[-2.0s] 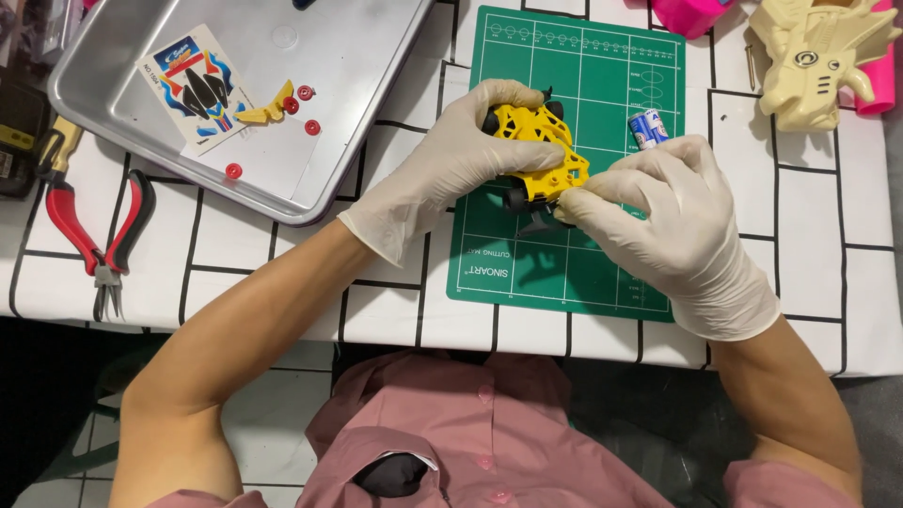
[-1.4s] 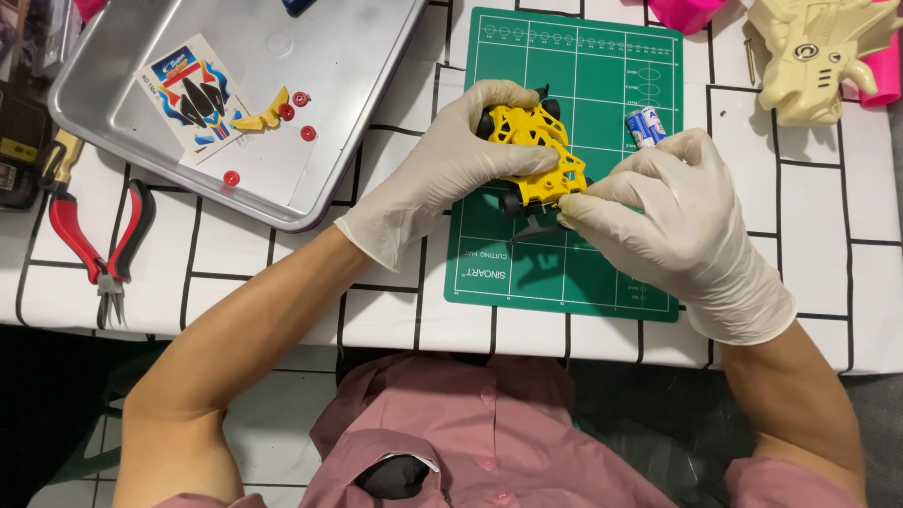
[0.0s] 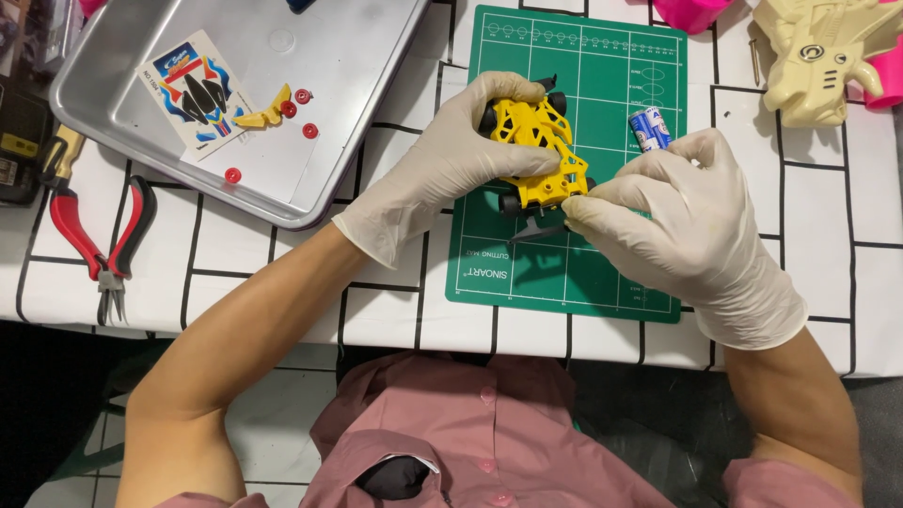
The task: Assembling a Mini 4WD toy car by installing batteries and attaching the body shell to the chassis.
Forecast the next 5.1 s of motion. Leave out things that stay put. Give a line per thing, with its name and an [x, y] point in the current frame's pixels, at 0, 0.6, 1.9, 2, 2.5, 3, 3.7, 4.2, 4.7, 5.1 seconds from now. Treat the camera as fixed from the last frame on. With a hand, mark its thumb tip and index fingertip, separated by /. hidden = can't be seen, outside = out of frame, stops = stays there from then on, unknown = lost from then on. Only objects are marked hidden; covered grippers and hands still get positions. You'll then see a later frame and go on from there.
yellow plastic spoiler: [262, 114] [262, 114] [262, 114] [262, 114] [283, 96] [293, 27] [540, 197] [535, 191] stops
left hand: [552, 164]/[539, 98] [548, 185]/[545, 109] [535, 164]/[521, 78] [513, 123]/[501, 78] [276, 128]/[277, 108] [248, 61]/[239, 63] [532, 180]/[551, 174] [539, 156]/[543, 153] [506, 209]/[525, 187] [520, 204]/[519, 186]
right hand: [568, 192]/[572, 201] [564, 213]/[568, 171] [559, 196]/[554, 181] [559, 194]/[557, 180] [561, 193]/[560, 178] [571, 181]/[571, 172] [572, 171]/[566, 173] [576, 173]/[572, 181] [554, 183]/[561, 183] [549, 185]/[560, 188]

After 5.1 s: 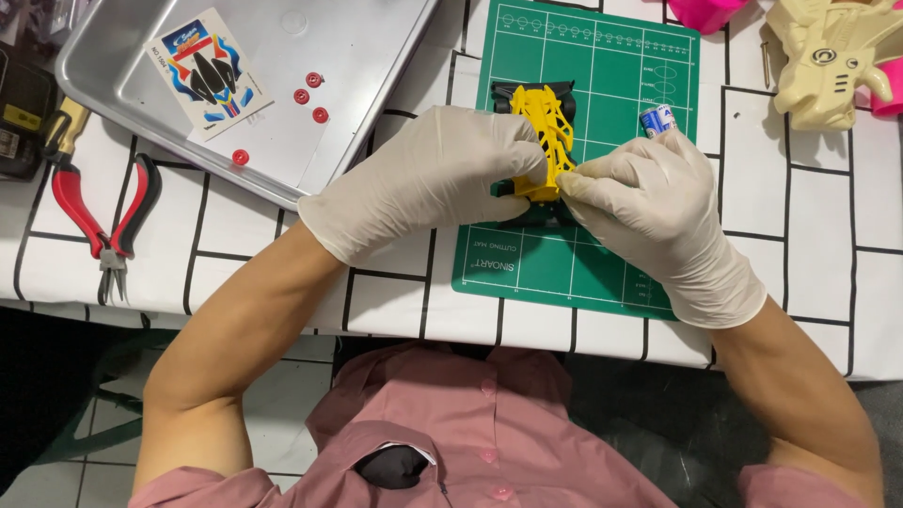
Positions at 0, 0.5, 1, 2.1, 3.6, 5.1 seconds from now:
red guide roller: [313, 79] [313, 79] [313, 79] [313, 79] [313, 79] [496, 228]
left hand: [527, 196]/[526, 178] [532, 188]/[514, 182] [534, 171]/[510, 182] [543, 180]/[518, 193] [284, 86]/[305, 55] [490, 230]/[496, 200]
right hand: [556, 177]/[567, 181] [553, 179]/[565, 177] [548, 179]/[562, 176] [564, 171]/[563, 185] [606, 144]/[605, 128] [603, 149]/[600, 137]

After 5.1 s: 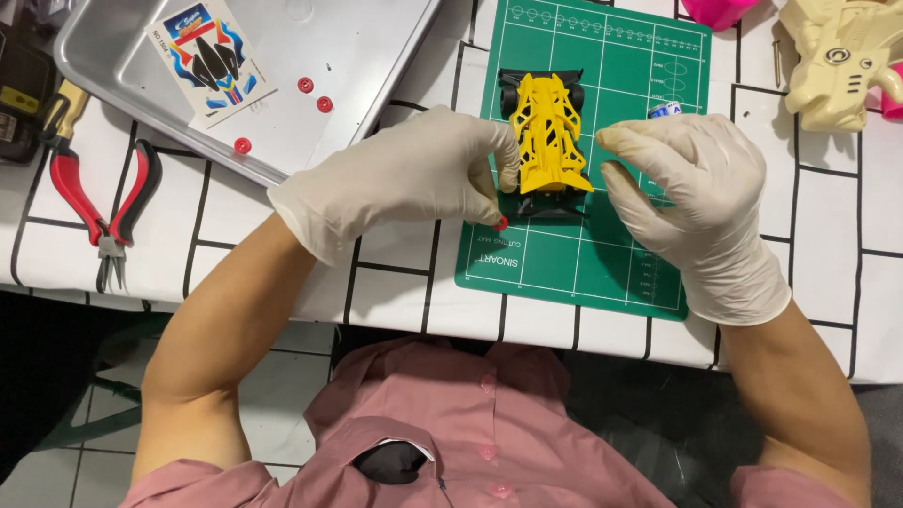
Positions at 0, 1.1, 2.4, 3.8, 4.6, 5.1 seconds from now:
yellow and black toy car: [546, 143] [545, 139] [546, 141] [548, 122] stops
yellow plastic spoiler: [555, 181] [550, 177] [554, 179] hidden hidden [569, 158]
red guide roller: [501, 223] [506, 215] [518, 201] stops
red guide roller: [325, 104] [325, 104] hidden [580, 214] [619, 165] [638, 136]
left hand: [494, 225]/[502, 195] [493, 212]/[497, 198] [408, 77]/[385, 87] [578, 214]/[586, 210] [625, 155]/[624, 157] [635, 137]/[648, 101]
right hand: [611, 146]/[610, 133] [583, 165]/[588, 155] [586, 164]/[589, 154] [622, 131]/[634, 116] [649, 125]/[665, 119] [630, 134]/[662, 119]

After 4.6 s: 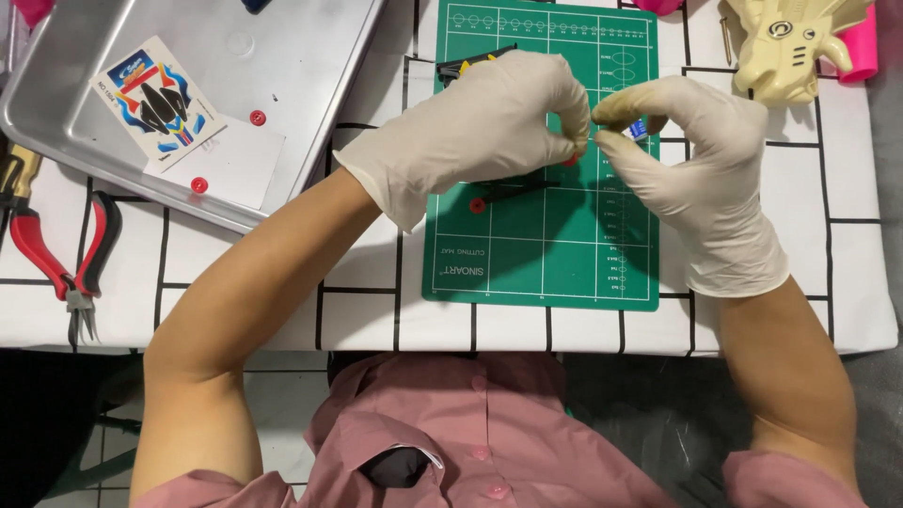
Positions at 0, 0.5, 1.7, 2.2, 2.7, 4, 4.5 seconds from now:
yellow and black toy car: [487, 78] [487, 78] [521, 150] [493, 124] [493, 124] [493, 124] [501, 131]
red guide roller: [570, 161] [582, 131] [557, 184] stops
red guide roller: [257, 117] [257, 117] [257, 117] hidden hidden [514, 30] [528, 25]
left hand: [576, 151]/[577, 152] [582, 132]/[591, 94] [521, 152]/[514, 119] [502, 82]/[504, 70] unknown
right hand: [594, 119]/[607, 112] [575, 130]/[600, 113] [556, 194]/[561, 173] [568, 179]/[582, 154] [580, 137]/[595, 115] [500, 34]/outside [529, 23]/outside

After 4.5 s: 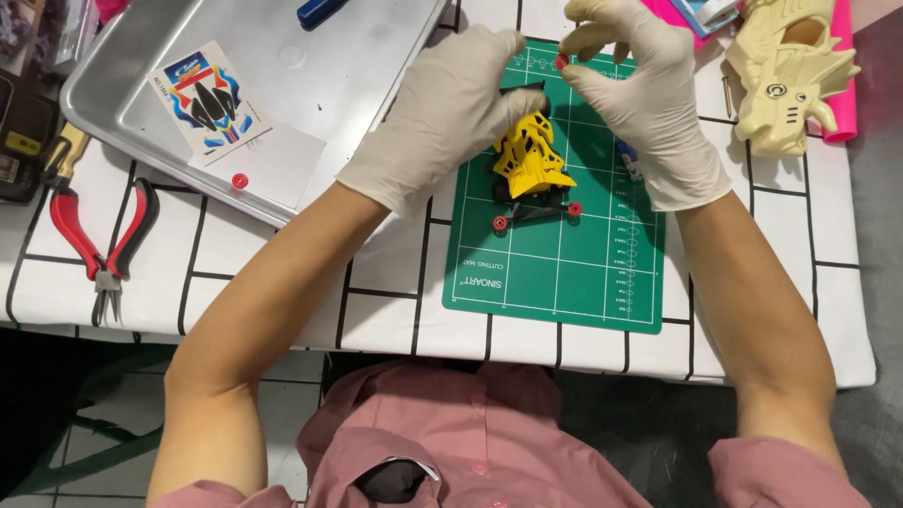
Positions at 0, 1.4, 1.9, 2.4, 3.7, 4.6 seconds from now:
red guide roller: [562, 62] [545, 84] stops
red guide roller: [240, 181] [240, 181] hidden hidden [475, 86] [478, 99]
left hand: [548, 95]/[517, 46] [484, 67]/[467, 34] [245, 184]/[249, 175] [254, 109]/[275, 108] [432, 84]/[440, 67] [415, 88]/[438, 88]
right hand: [559, 61]/[571, 14] [562, 77]/[562, 22] [580, 54]/[575, 11] [581, 46]/[577, 2] [476, 84]/[464, 61] [483, 99]/[470, 69]

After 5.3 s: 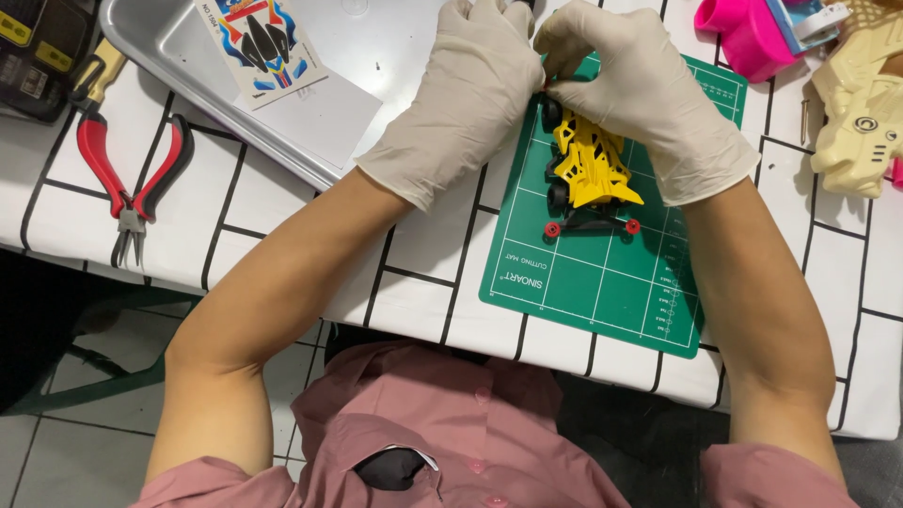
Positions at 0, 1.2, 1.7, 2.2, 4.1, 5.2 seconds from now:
left hand: [491, 62]/[505, 61] [315, 24]/[311, 2] [359, 75]/[386, 72] [374, 31]/[386, 41] unknown
right hand: [555, 88]/[543, 54] [751, 88]/[755, 67] [732, 177]/[741, 155] [832, 196]/[845, 176] [848, 87]/[865, 77] [761, 157]/[860, 87]

